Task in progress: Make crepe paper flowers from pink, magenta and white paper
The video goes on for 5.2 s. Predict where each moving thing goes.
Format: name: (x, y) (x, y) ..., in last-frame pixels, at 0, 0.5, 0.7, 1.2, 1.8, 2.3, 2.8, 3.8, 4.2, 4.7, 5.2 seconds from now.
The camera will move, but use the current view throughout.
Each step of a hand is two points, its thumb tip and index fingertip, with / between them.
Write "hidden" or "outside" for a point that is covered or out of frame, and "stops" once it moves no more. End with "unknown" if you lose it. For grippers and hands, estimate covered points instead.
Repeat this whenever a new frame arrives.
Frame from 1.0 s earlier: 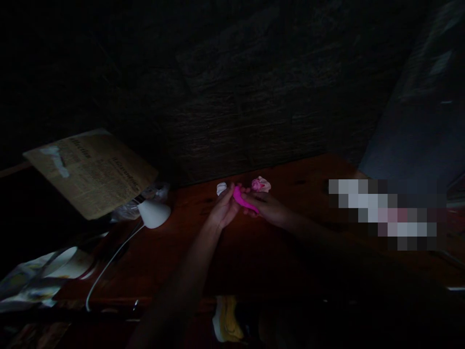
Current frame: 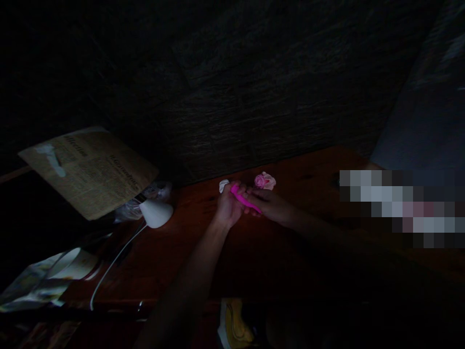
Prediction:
magenta clay-like roll: (243, 201) (231, 198) (231, 203) (231, 205) (226, 201) (225, 204) (225, 208) (222, 199) (224, 198) (221, 201) (230, 191)
left hand: (235, 178)/(237, 186) (209, 173)/(219, 185) (208, 173)/(219, 190) (210, 174)/(230, 187) (210, 178)/(226, 186) (207, 183)/(213, 195) (213, 183)/(212, 197) (201, 178)/(213, 192) (203, 176)/(222, 184) (212, 176)/(217, 197) (224, 180)/(227, 181)
right hand: (240, 193)/(244, 208) (240, 197)/(240, 208) (239, 207)/(240, 214) (239, 212)/(239, 219) (236, 221)/(239, 217) (234, 226)/(233, 209) (232, 224)/(229, 220) (230, 216)/(240, 221) (232, 211)/(239, 219) (231, 218)/(241, 225) (401, 198)/(381, 190)

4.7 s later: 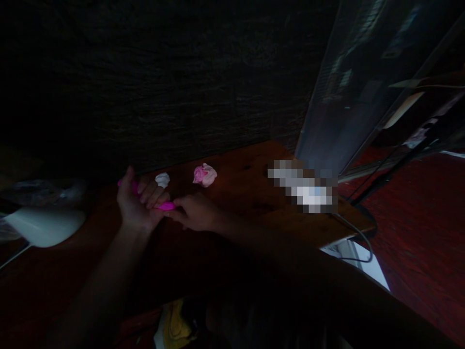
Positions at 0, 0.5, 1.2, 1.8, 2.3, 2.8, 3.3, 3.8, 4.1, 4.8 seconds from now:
magenta clay-like roll: (145, 199) (159, 186) (157, 190) (160, 189) (173, 190) (173, 191) (172, 190) (172, 189) (166, 188) (172, 188)
left hand: (132, 169)/(137, 194) (152, 173)/(152, 174) (155, 169)/(156, 177) (167, 169)/(168, 177) (181, 175)/(184, 180) (180, 179)/(181, 180) (177, 179)/(181, 180) (178, 177)/(182, 179) (172, 174)/(176, 176) (177, 175)/(184, 174)
right hand: (161, 217)/(175, 222) (296, 183)/(289, 177) (331, 192)/(319, 185) (161, 214)/(172, 220) (215, 194)/(216, 202) (297, 171)/(287, 170) (311, 168)/(301, 171) (306, 167)/(299, 170) (181, 219)/(186, 213) (173, 201)/(180, 207)

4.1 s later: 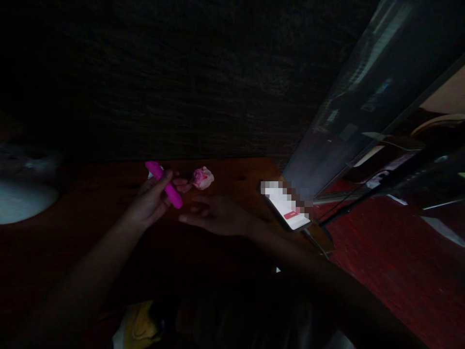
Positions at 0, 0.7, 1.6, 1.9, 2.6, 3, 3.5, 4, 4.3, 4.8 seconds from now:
magenta clay-like roll: (165, 184) (163, 186) (165, 191) (166, 190) (163, 185) (174, 192) (171, 191) (172, 194) stops
left hand: (174, 172)/(178, 175) (179, 174)/(185, 174) (180, 180)/(187, 179) (183, 184)/(188, 179) (179, 174)/(186, 175) (187, 182)/(193, 179) (183, 179)/(190, 177) (178, 173)/(187, 175) (177, 171)/(185, 174) (176, 175)/(177, 163)
right hand: (180, 220)/(183, 214) (172, 200)/(175, 206) (173, 207)/(166, 206) (175, 215)/(164, 203) (175, 204)/(179, 196) (176, 202)/(178, 206) (176, 201)/(175, 199) (174, 205)/(178, 205) (175, 202)/(177, 202) (179, 194)/(176, 195)

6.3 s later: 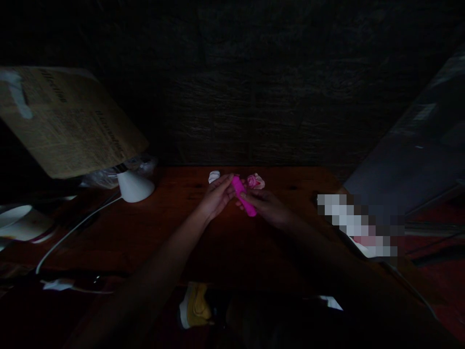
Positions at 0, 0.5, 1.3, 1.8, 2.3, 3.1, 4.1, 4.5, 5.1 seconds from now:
magenta clay-like roll: (243, 197) (236, 194) (232, 207) (230, 221) stops
white clay-like wad: (214, 176) (214, 176) (214, 177) (235, 180) (237, 195) hidden (211, 194) (221, 190) (241, 194)
left hand: (234, 174)/(237, 177) (224, 166)/(234, 176) (220, 176)/(210, 171) (232, 183)/(233, 173) (248, 206)/(249, 194) unknown
right hand: (240, 194)/(234, 198) (239, 198)/(235, 207) (230, 218)/(242, 220) (244, 187)/(245, 179) (237, 198)/(234, 191) (250, 183)/(246, 190) (240, 195)/(243, 207) (238, 195)/(239, 203) (239, 204)/(237, 203)

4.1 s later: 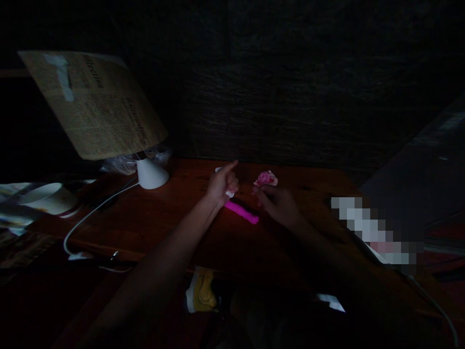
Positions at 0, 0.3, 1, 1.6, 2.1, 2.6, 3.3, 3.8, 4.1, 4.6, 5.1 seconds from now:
white clay-like wad: (226, 185) (237, 183) (256, 188) (259, 193) (261, 188) (266, 200) (223, 172) (246, 181) (247, 187) (257, 183) (192, 155)
small white clay-like piece: hidden hidden hidden hidden hidden hidden (297, 178) (272, 184) (265, 183) (269, 188) (257, 196)
left hand: (238, 160)/(223, 179) (235, 155)/(235, 176) (271, 192)/(273, 187) (273, 199)/(273, 191) (267, 189)/(268, 186) (262, 196)/(266, 190) (234, 150)/(231, 173) (248, 164)/(260, 175) (259, 168)/(262, 179) (265, 186)/(265, 192) (206, 150)/(217, 157)
right hand: (255, 189)/(256, 202) (253, 189)/(252, 198) (253, 198)/(249, 198) (256, 201)/(254, 205) (254, 199)/(255, 198) (265, 203)/(260, 199) (295, 163)/(289, 179) (272, 175)/(264, 180) (258, 191)/(258, 181) (258, 193)/(260, 186) (252, 199)/(250, 196)

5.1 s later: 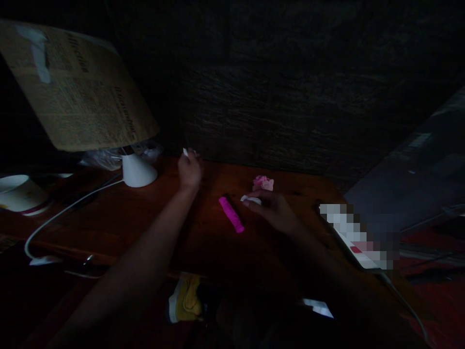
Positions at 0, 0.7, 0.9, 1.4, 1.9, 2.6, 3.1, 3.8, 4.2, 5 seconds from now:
white clay-like wad: (186, 153) (229, 184) (228, 189) (232, 194) (236, 192) (237, 186) (256, 190) (276, 190) (286, 192) (267, 186)
left hand: (201, 150)/(212, 157) (239, 164)/(237, 173) (236, 160)/(232, 175) (236, 162)/(229, 180) (235, 163)/(241, 183) (238, 153)/(248, 176) (253, 164)/(259, 181) (249, 163)/(254, 180) (253, 168)/(256, 184) (272, 198)/(261, 191)
right hand: (246, 202)/(244, 199) (253, 192)/(252, 199) (253, 192)/(253, 201) (251, 192)/(251, 205) (256, 187)/(251, 199) (247, 193)/(245, 197) (255, 192)/(253, 192) (275, 171)/(275, 191) (286, 170)/(287, 199) (281, 171)/(268, 177)

